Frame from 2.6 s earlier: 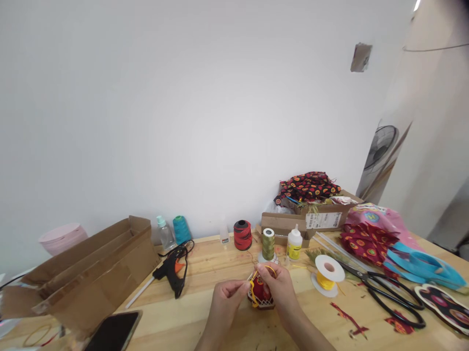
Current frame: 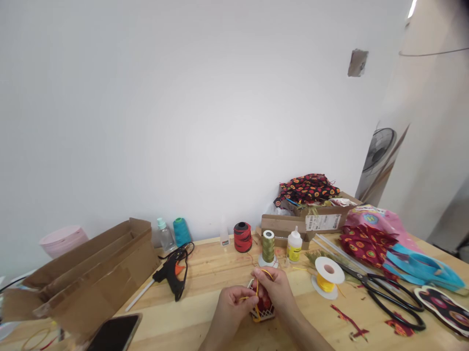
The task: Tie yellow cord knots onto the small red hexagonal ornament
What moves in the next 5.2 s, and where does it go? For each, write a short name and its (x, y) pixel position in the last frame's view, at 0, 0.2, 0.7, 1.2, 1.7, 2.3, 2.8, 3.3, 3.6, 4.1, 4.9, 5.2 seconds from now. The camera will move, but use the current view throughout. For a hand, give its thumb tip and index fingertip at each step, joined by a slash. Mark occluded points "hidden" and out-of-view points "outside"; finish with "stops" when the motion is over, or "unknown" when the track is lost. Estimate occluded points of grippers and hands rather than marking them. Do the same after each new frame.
small red hexagonal ornament: (262, 302) (262, 301) (263, 296) (260, 301) (257, 293) stops
yellow cord: (256, 293) (253, 293) (254, 290) (253, 301) (240, 296) (246, 292) (244, 291) (243, 289) (243, 289) (242, 287) (247, 285) (247, 285)
left hand: (259, 296)/(262, 297) (254, 294)/(253, 296) (252, 286)/(253, 293) (250, 289)/(249, 301) (239, 281)/(247, 295) (244, 286)/(245, 296) (244, 288)/(245, 291) (244, 288)/(242, 286) (243, 286)/(241, 284) (243, 283)/(241, 273) stops
right hand: (255, 268)/(253, 279) (256, 267)/(254, 278) (259, 263)/(256, 273) (255, 277)/(257, 296) (245, 294)/(242, 306) (250, 292)/(245, 283) (246, 291)/(245, 296) (247, 290)/(245, 294) (246, 289)/(246, 295) (245, 289)/(246, 295) (247, 281)/(249, 287) (248, 280)/(249, 286)

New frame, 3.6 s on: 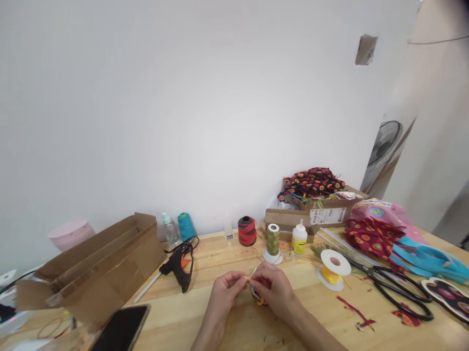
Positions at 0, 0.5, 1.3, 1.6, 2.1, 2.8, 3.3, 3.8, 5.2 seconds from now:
left hand: (249, 277)/(247, 276) (249, 275)/(247, 266) (250, 277)/(248, 264) (251, 275)/(248, 263) (252, 277)/(250, 265) (253, 278)/(252, 264) (254, 279)/(252, 266) (252, 279)/(254, 276) (253, 273)/(252, 281)
right hand: (252, 280)/(252, 286) (251, 280)/(252, 287) (253, 273)/(255, 279) (254, 271)/(255, 278) (256, 273)/(252, 278) (256, 269)/(259, 278) (254, 273)/(252, 277) (264, 259)/(263, 266) (263, 265)/(264, 268)

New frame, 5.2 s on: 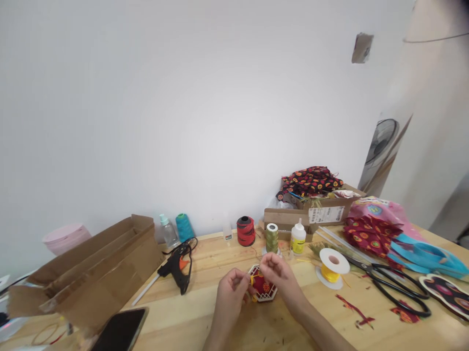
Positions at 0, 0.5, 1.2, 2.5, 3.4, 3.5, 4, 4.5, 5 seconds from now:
left hand: (252, 274)/(251, 282) (250, 273)/(250, 281) (248, 273)/(249, 279) (256, 282)/(259, 282) (251, 275)/(253, 275) stops
right hand: (262, 265)/(263, 269) (259, 275)/(255, 283) (256, 277)/(250, 278) (258, 274)/(256, 281) (257, 275)/(256, 284) (257, 271)/(257, 279) (258, 273)/(254, 279) (257, 271)/(257, 278) (256, 274)/(252, 279)

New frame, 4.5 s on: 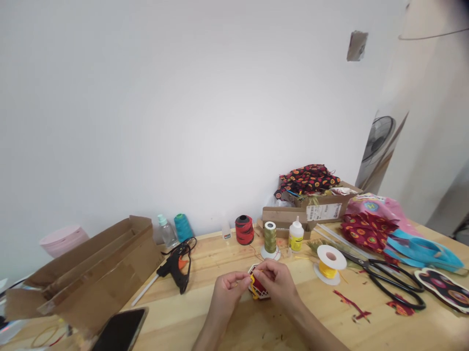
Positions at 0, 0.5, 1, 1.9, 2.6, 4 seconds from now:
right hand: (255, 269)/(255, 276) (254, 272)/(250, 277) (251, 272)/(250, 278) (255, 269)/(255, 276) (257, 262)/(254, 269) (251, 279)/(244, 274)

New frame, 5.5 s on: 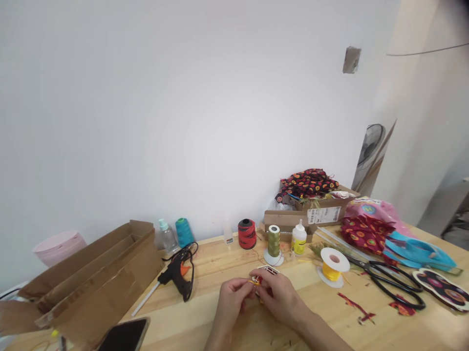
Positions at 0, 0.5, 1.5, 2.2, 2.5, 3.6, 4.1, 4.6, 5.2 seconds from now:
left hand: (254, 282)/(259, 287) (254, 281)/(258, 281) (256, 280)/(251, 261) (253, 277)/(247, 258) (253, 278)/(247, 259) (264, 289)/(266, 283) (258, 286)/(260, 286) (257, 284)/(257, 289) (255, 281)/(257, 292)
right hand: (261, 286)/(251, 277) (260, 283)/(257, 289) (260, 278)/(261, 277) (261, 280)/(254, 284) (261, 282)/(257, 284) (270, 280)/(270, 281) (263, 292)/(261, 286) (256, 285)/(253, 291) (259, 282)/(255, 287)

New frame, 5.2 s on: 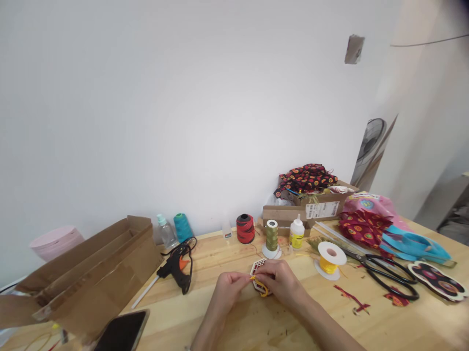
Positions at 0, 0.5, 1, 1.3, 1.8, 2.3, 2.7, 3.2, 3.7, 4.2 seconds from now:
left hand: (252, 274)/(254, 285) (251, 274)/(256, 281) (257, 278)/(262, 275) (258, 278)/(262, 273) (258, 278)/(265, 274) (255, 275)/(255, 269) (258, 278)/(258, 277) (259, 279)/(258, 278) (253, 274)/(258, 271) (258, 275)/(265, 275)
right hand: (256, 275)/(252, 280) (256, 278)/(258, 285) (257, 269)/(258, 275) (258, 268)/(259, 275) (261, 269)/(258, 275) stops

